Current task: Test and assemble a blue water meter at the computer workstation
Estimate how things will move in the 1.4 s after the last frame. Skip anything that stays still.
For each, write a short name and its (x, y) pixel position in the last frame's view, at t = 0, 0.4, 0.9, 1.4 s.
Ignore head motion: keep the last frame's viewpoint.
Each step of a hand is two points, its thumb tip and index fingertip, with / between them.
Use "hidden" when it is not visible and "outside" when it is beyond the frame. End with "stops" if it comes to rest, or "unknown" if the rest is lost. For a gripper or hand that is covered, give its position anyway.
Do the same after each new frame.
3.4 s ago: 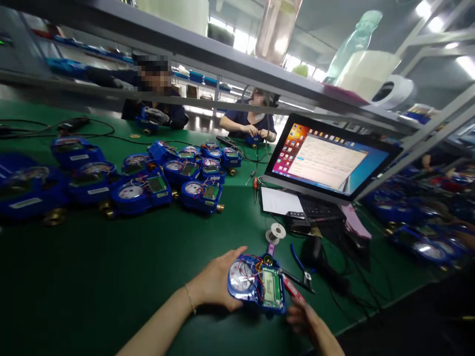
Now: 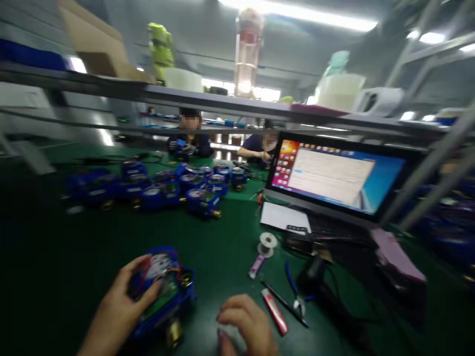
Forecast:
blue water meter with open top: (162, 293) (150, 294) (155, 293) (157, 292)
left hand: (157, 277)/(148, 260) (146, 278)/(141, 260) (155, 266)/(161, 265) (154, 261)/(157, 267)
right hand: (211, 332)/(203, 321) (175, 264)/(173, 260) (166, 265)/(169, 266) (171, 268)/(171, 268)

